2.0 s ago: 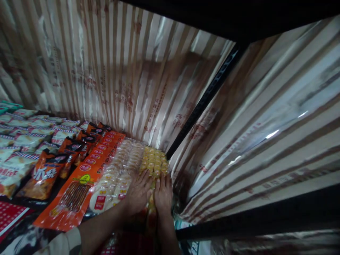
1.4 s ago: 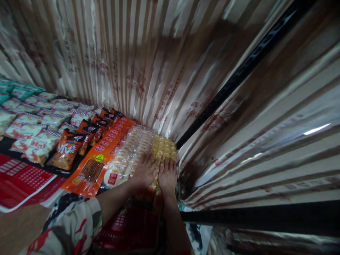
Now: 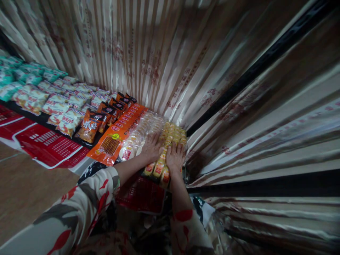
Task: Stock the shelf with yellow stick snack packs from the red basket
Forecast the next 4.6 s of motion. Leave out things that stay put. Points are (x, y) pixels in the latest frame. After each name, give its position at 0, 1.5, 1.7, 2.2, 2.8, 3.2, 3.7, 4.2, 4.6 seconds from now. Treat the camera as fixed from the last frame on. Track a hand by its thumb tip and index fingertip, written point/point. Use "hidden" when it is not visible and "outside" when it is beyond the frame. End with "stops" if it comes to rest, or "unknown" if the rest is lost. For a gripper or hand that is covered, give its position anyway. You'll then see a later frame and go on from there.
left hand: (163, 148)/(164, 138) (156, 147)/(156, 137) (155, 147)/(156, 137) (155, 147)/(156, 137) (156, 147)/(156, 137) (156, 147)/(156, 137) (153, 143)/(154, 135) (152, 145)/(152, 136) (158, 149)/(158, 140)

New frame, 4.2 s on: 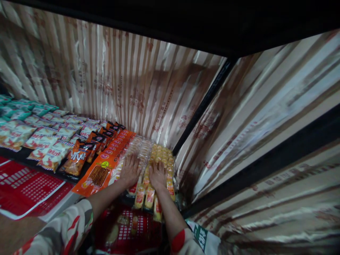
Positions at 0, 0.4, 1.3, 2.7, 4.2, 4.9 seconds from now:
left hand: (141, 168)/(140, 159) (147, 172)/(147, 163) (152, 177)/(154, 168) (153, 184)/(154, 174) (139, 172)/(140, 161) (115, 194)/(116, 180)
right hand: (151, 167)/(154, 161) (150, 168)/(154, 162) (157, 173)/(162, 166) (158, 183)/(161, 175) (152, 171)/(157, 164) (116, 198)/(123, 185)

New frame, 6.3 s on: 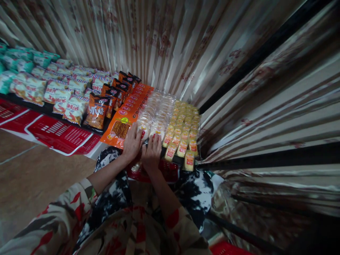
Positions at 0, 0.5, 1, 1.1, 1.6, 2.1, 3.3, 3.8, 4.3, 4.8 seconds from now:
yellow stick snack pack: (189, 161) (189, 161) (189, 161) (197, 167) (197, 163) (195, 162) (197, 162) (194, 164) stops
left hand: (144, 138)/(143, 130) (143, 140)/(145, 135) (155, 152)/(159, 147) (163, 158)/(167, 153) (172, 161)/(175, 152) (173, 163)/(177, 151) (167, 151)/(166, 139) (168, 150)/(164, 137) (169, 148)/(165, 137) (169, 152)/(165, 141)
right hand: (145, 145)/(152, 136) (146, 147)/(151, 137) (170, 165)/(174, 153) (175, 168)/(179, 157) (179, 169)/(184, 159) (177, 169)/(179, 160) (178, 170)/(178, 160) (186, 182)/(190, 172) (189, 172)/(190, 170) (189, 169)/(190, 170)

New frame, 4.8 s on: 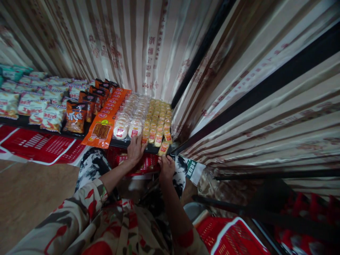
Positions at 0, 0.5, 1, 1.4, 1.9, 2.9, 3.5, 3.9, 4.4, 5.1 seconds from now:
yellow stick snack pack: (164, 149) (163, 149) (158, 145) (154, 146) (155, 146) (154, 146) (155, 144) (156, 143) (163, 139) (168, 135)
left hand: (146, 143)/(142, 135) (155, 151)/(158, 147) (158, 147)/(155, 142) (155, 146)/(153, 143) (156, 151)/(155, 147) (155, 150)/(154, 146) (156, 148)/(154, 144) (156, 145)/(154, 144) (162, 143)/(160, 144) (161, 142)/(163, 142)
right hand: (163, 154)/(167, 156) (163, 154)/(165, 154) (160, 152)/(161, 149) (164, 145)/(165, 137) (162, 143)/(161, 139) (165, 140)/(166, 134) (166, 139)/(166, 135) (163, 146)/(163, 138) (162, 147)/(168, 139) (167, 141)/(173, 132)

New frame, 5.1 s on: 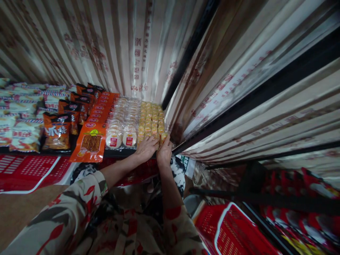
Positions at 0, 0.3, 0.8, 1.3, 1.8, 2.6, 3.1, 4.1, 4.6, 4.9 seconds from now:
left hand: (157, 147)/(159, 145) (155, 150)/(158, 148) (154, 150)/(157, 148) (154, 151)/(157, 148) (154, 151)/(156, 147) (155, 155)/(157, 150) (154, 153)/(156, 147) (152, 156)/(152, 146) (149, 155)/(151, 148) (144, 158)/(146, 149)
right hand: (163, 144)/(168, 135) (162, 144)/(167, 135) (161, 144)/(166, 136) (161, 146)/(164, 138) (158, 151)/(160, 142) stops

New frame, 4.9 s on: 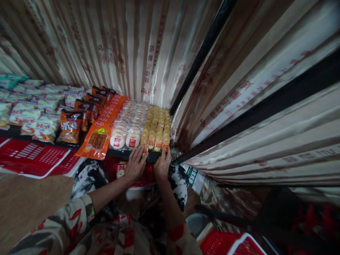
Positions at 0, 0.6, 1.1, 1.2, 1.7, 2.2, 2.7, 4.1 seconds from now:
left hand: (144, 162)/(148, 153) (141, 163)/(145, 151) (142, 162)/(146, 152) (145, 161)/(149, 152) (156, 162)/(160, 153) (144, 159)/(149, 150) (140, 156)/(143, 147) (142, 151)/(147, 145)
right hand: (161, 158)/(163, 147) (152, 162)/(150, 151) (149, 162)/(147, 151) (151, 162)/(150, 152) (159, 163)/(161, 152) (148, 160)/(149, 149) (142, 156)/(142, 148) (149, 151)/(150, 142)

